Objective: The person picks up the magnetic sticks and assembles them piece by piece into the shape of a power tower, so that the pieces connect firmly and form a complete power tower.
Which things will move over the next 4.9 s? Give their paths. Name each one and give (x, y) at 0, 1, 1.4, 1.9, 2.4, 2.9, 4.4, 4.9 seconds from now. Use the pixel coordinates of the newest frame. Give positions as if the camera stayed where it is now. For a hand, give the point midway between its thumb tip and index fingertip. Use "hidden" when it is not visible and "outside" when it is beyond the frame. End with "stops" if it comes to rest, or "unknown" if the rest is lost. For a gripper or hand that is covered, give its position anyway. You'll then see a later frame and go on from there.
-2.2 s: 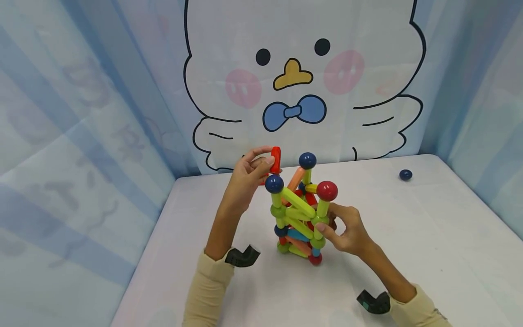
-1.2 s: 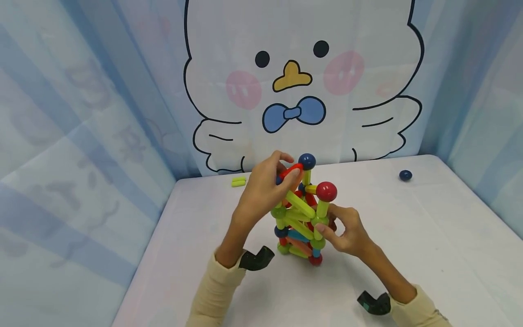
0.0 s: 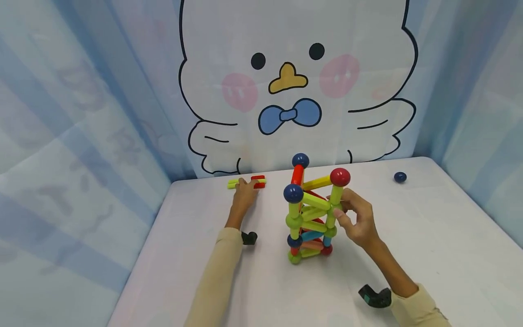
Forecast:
red magnetic stick: (258, 185) (278, 146) (292, 141) (314, 151) (319, 159) (322, 173) stops
lime green magnetic stick: (260, 181) (260, 181) hidden hidden hidden hidden (267, 177) (266, 160)
left hand: (259, 186) (282, 146) (296, 139) (314, 148) (319, 156) (306, 145) (271, 177) (269, 158)
right hand: (333, 205) (329, 195) (331, 190) (332, 190) (332, 190) (332, 191) (329, 212) (325, 217)

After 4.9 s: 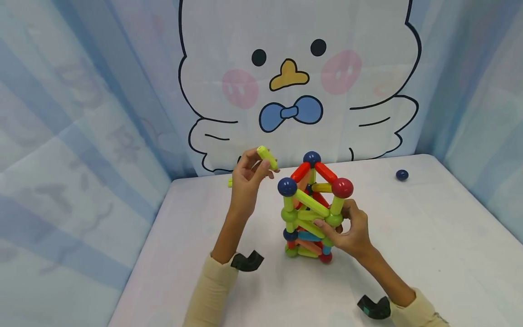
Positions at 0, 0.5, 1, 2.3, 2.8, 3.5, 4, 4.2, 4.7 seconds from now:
lime green magnetic stick: (267, 158) (279, 171) (316, 186) stops
red magnetic stick: (257, 177) (257, 177) (257, 177) (257, 177) (257, 177) (264, 185) (284, 163) (291, 148) (312, 137)
left hand: (270, 156) (282, 170) (314, 188) (274, 167) (260, 179) (264, 186) (286, 164) (294, 152) (313, 142)

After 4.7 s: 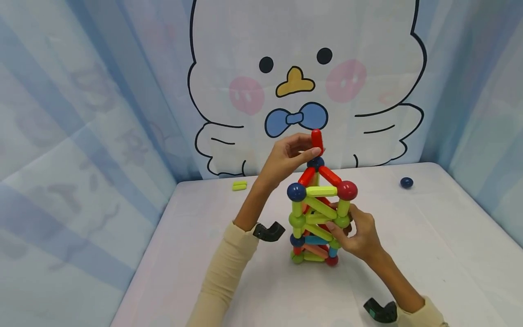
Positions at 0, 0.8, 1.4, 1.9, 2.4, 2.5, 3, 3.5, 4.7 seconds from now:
lime green magnetic stick: (239, 188) (239, 188) (239, 188) (239, 188) (239, 188) (238, 189) (251, 191) (278, 165) (282, 168)
left hand: (318, 148) (317, 151) (316, 151) (255, 172) (240, 190) (241, 190) (256, 191) (286, 166) (257, 170)

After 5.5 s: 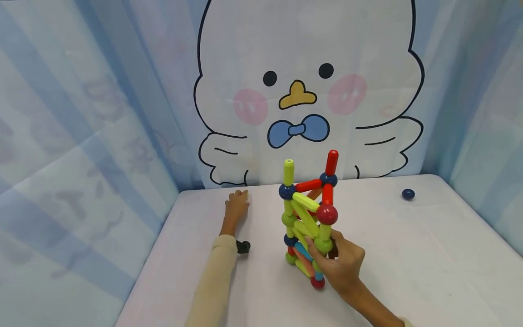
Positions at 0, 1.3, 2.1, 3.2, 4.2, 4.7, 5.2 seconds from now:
lime green magnetic stick: hidden (301, 192) (316, 199) stops
dark blue magnetic ball: (408, 194) (408, 194) (408, 194) (398, 197) (360, 137) (340, 144) (335, 148)
left hand: (250, 198) (300, 187) (303, 189) (285, 185) (287, 182) (287, 182) (286, 174)
right hand: (316, 235) (312, 245) (328, 238) (397, 195) (358, 136) (340, 144) (337, 160)

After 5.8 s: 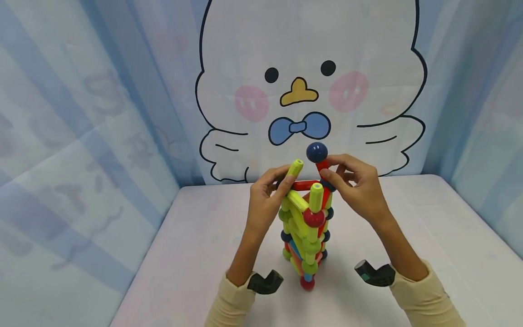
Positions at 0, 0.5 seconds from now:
dark blue magnetic ball: (317, 152) (307, 156)

